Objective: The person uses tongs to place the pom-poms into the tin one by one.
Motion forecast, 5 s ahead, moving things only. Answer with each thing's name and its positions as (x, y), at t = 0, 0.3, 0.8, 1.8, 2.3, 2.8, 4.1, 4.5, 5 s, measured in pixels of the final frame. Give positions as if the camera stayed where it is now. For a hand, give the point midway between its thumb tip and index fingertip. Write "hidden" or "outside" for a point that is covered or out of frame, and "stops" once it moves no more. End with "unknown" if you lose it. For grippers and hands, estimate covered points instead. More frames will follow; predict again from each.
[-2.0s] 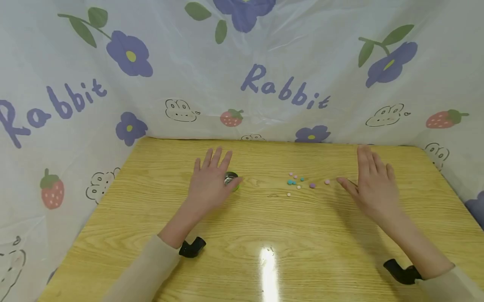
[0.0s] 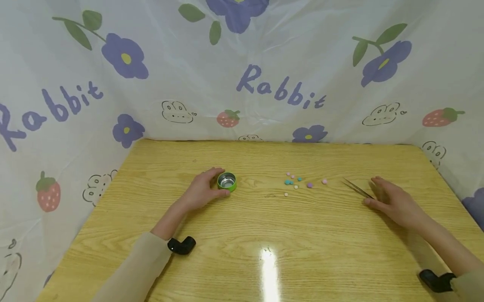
metal tweezers: (364, 193) (364, 193) (364, 193) (360, 192) (360, 191) (360, 184) (354, 189) (350, 189) (346, 187)
right hand: (358, 188) (355, 190) (354, 190) (353, 192) (351, 189) (353, 185) (345, 190) (343, 189) (340, 188)

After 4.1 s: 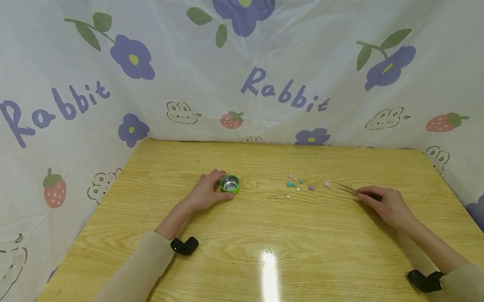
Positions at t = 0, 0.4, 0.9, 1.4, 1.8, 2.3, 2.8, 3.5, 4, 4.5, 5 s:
metal tweezers: (356, 192) (353, 192) (349, 190) (349, 189) (352, 186) (344, 181) (328, 178) (303, 170) (281, 170) (270, 169) (259, 177)
light pink pom-pom: (327, 184) (327, 184) (327, 184) (326, 183) (327, 180) (319, 175) (304, 172) (280, 165) (258, 168) (247, 168) (237, 177)
right hand: (348, 193) (345, 192) (342, 191) (342, 191) (343, 188) (335, 183) (321, 180) (297, 171) (276, 172) (264, 171) (254, 178)

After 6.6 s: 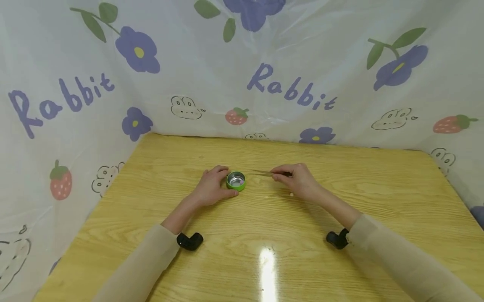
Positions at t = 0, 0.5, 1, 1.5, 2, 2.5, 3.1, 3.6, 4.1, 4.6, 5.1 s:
metal tweezers: (271, 174) (307, 168) (344, 172) (345, 186) (341, 188) (339, 189) (338, 189) (338, 188) (338, 184) (332, 181) (314, 178)
purple pom-pom: (315, 187) (315, 187) (315, 187) (315, 187) (315, 187) (315, 187) (315, 187) (315, 186) (314, 182) (308, 177) (291, 175)
right hand: (265, 175) (299, 170) (335, 173) (336, 186) (332, 189) (331, 190) (331, 190) (331, 190) (330, 185) (324, 182) (308, 180)

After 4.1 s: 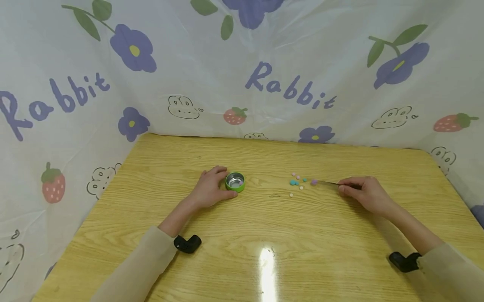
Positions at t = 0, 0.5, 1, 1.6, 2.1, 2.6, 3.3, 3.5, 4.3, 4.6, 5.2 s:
metal tweezers: (338, 184) (332, 181) (314, 178) (295, 180) (278, 180) (270, 180) (260, 179) (260, 179) (264, 179) (278, 178) (319, 174)
purple pom-pom: (314, 182) (308, 177) (291, 175) (273, 176) (256, 178) (248, 179) (239, 178) (238, 178) (238, 183) stops
right hand: (330, 185) (324, 182) (308, 181) (289, 182) (273, 182) (264, 181) (256, 180) (254, 180) (259, 180) (271, 179) (310, 175)

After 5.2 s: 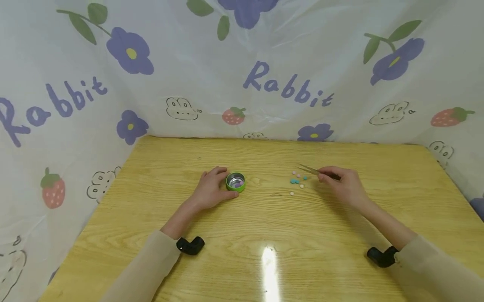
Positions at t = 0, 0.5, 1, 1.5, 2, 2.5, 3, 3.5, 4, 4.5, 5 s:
metal tweezers: (318, 172) (334, 176) (330, 182) (327, 182) (326, 182) (325, 182) (326, 182) (328, 181) (322, 175) (306, 174) (283, 169)
small teal pom-pom: (305, 178) (305, 178) (305, 178) (305, 178) (305, 178) (305, 178) (306, 178) (306, 176) (301, 170) (284, 170) (261, 166)
right hand: (310, 173) (325, 177) (323, 183) (320, 184) (319, 183) (319, 183) (319, 183) (320, 182) (315, 177) (300, 175) (278, 171)

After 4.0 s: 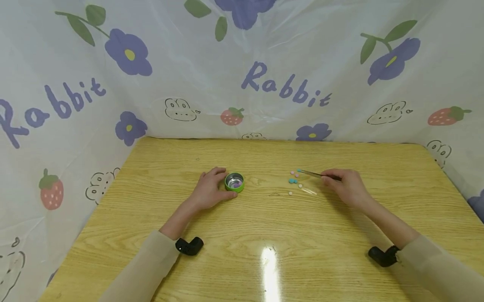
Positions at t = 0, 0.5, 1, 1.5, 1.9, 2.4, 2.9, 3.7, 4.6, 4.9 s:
metal tweezers: (321, 174) (305, 174) (281, 169) (267, 175) (258, 178) (255, 179) (260, 176) (306, 169) (322, 177) (320, 179)
small teal pom-pom: (299, 170) (283, 170) (260, 166) (247, 173) (238, 178) hidden hidden hidden hidden hidden
right hand: (313, 176) (298, 175) (276, 171) (262, 176) (253, 180) (249, 181) (254, 179) (298, 170) (314, 177) (313, 180)

